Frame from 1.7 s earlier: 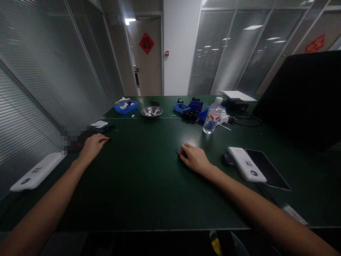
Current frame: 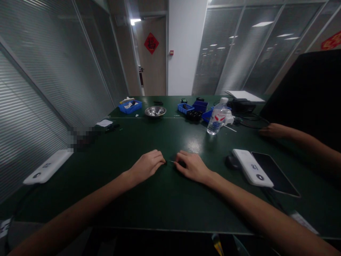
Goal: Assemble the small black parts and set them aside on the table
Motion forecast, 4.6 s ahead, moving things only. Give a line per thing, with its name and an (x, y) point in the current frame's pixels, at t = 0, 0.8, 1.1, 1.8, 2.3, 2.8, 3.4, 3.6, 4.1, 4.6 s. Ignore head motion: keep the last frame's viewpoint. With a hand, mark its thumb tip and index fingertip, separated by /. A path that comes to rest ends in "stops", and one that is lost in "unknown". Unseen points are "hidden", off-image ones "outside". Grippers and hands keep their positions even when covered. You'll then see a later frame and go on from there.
small black plastic shell: (164, 163) (162, 165) (163, 166) (166, 169) (166, 169) (167, 166) (166, 170) (166, 168) (164, 165) (167, 166)
left hand: (162, 164)/(166, 164) (164, 169)/(168, 164) (164, 169)/(169, 165) (165, 171)/(170, 166) (165, 170)/(171, 167) (165, 166)/(170, 162) (166, 169)/(171, 167) (166, 168)/(170, 166) (167, 169)/(172, 163) (166, 165)/(172, 161)
right hand: (176, 164)/(178, 164) (175, 168)/(175, 167) (174, 169)/(175, 168) (173, 170)/(172, 169) (172, 171)/(172, 170) (172, 168)/(172, 168) (172, 170)/(171, 169) (171, 169)/(171, 168) (172, 166)/(172, 166) (174, 165)/(175, 164)

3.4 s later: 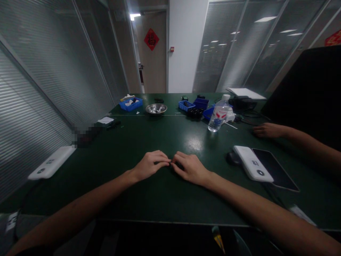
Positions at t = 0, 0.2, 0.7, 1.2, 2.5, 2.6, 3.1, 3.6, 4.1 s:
dark-handled screwdriver: (179, 166) (179, 164) (180, 163) (180, 161) (183, 155) (183, 155) (183, 156) (182, 158) (183, 166)
small black plastic shell: (168, 166) (168, 164) (166, 161) (169, 162) (168, 164) (168, 164) (168, 164) (164, 159) (164, 159)
left hand: (169, 165)/(173, 163) (169, 163)/(173, 162) (170, 165)/(174, 159) (169, 161)/(174, 157) (160, 154)/(163, 149) (160, 154)/(163, 149) (163, 156)/(168, 152) (167, 162)/(169, 158) (166, 163)/(170, 159)
right hand: (174, 165)/(174, 165) (174, 164)/(174, 164) (175, 162)/(175, 162) (176, 161)/(177, 160) (180, 155)/(178, 154) (181, 155)/(179, 154) (180, 155)/(178, 148) (184, 151)/(181, 146) (185, 151)/(182, 148)

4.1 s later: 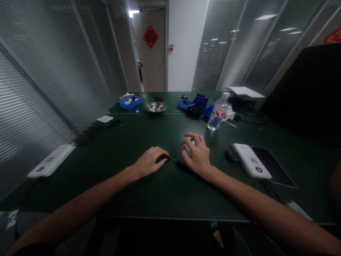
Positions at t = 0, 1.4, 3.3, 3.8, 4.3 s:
small black plastic shell: (164, 157) (109, 136) (108, 136) (108, 137) (114, 136)
left hand: (166, 161)/(170, 157) (111, 136)/(111, 136) (109, 137)/(111, 137) (108, 137)/(110, 136) (114, 136)/(116, 135)

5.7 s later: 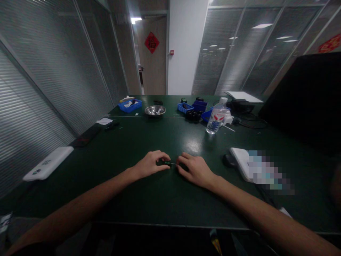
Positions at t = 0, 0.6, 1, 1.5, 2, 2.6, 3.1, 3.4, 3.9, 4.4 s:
dark-handled screwdriver: (182, 166) (182, 166) (182, 167) (181, 167) (182, 165) (188, 157) stops
small black plastic shell: (165, 164) (168, 164) (170, 165) (171, 165) (166, 165) (167, 171) (168, 166) (167, 166) (136, 142) (128, 140)
left hand: (169, 168)/(171, 162) (168, 165)/(172, 163) (169, 165)/(174, 161) (171, 165)/(175, 162) (169, 168)/(176, 162) (167, 175)/(170, 171) (169, 169)/(173, 167) (168, 170)/(173, 166) (137, 144)/(139, 141) (130, 141)/(132, 139)
right hand: (179, 167)/(179, 165) (179, 167)/(178, 166) (178, 168)/(176, 165) (177, 166)/(175, 165) (179, 166)/(176, 163) (185, 158)/(185, 155) stops

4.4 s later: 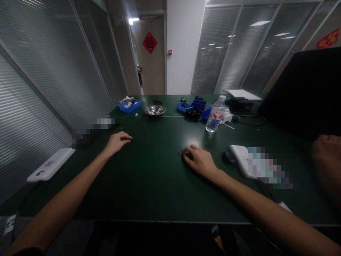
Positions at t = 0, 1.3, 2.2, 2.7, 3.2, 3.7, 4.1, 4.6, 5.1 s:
dark-handled screwdriver: (188, 156) (188, 155) (188, 155) (188, 157) (183, 165) (184, 164) (184, 163) (184, 164) (183, 166)
small black plastic shell: (129, 140) (130, 140) (130, 139) (133, 142) (165, 161) (168, 163) (170, 163) stops
left hand: (130, 141)/(133, 139) (130, 140)/(132, 139) (130, 140)/(132, 140) (136, 143)/(136, 142) (171, 166)/(169, 164) (171, 167)/(172, 162) (169, 165)/(171, 162) (169, 165)/(173, 161) (169, 166)/(174, 162)
right hand: (185, 156)/(184, 154) (185, 156)/(184, 153) (185, 156)/(184, 154) (184, 158)/(184, 156) (179, 166)/(177, 164) (181, 165)/(180, 164) (180, 165)/(179, 163) stops

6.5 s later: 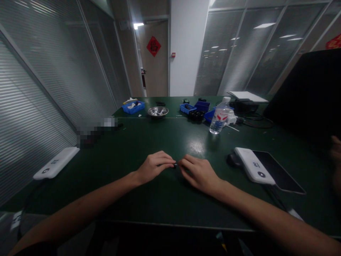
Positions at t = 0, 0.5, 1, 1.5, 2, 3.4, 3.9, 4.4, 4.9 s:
dark-handled screwdriver: (186, 170) (186, 169) (186, 167) (189, 163) stops
small black plastic shell: (174, 166) (173, 168) (172, 169) (172, 169) (172, 169) (140, 143) hidden hidden hidden
left hand: (172, 167)/(177, 164) (174, 171)/(179, 164) (173, 165)/(178, 162) (160, 156)/(168, 149) (161, 158)/(168, 152) (142, 146)/(144, 141) (119, 139)/(118, 138) stops
right hand: (182, 170)/(179, 169) (182, 168)/(179, 166) (184, 166)/(183, 166) (187, 164)/(185, 164) stops

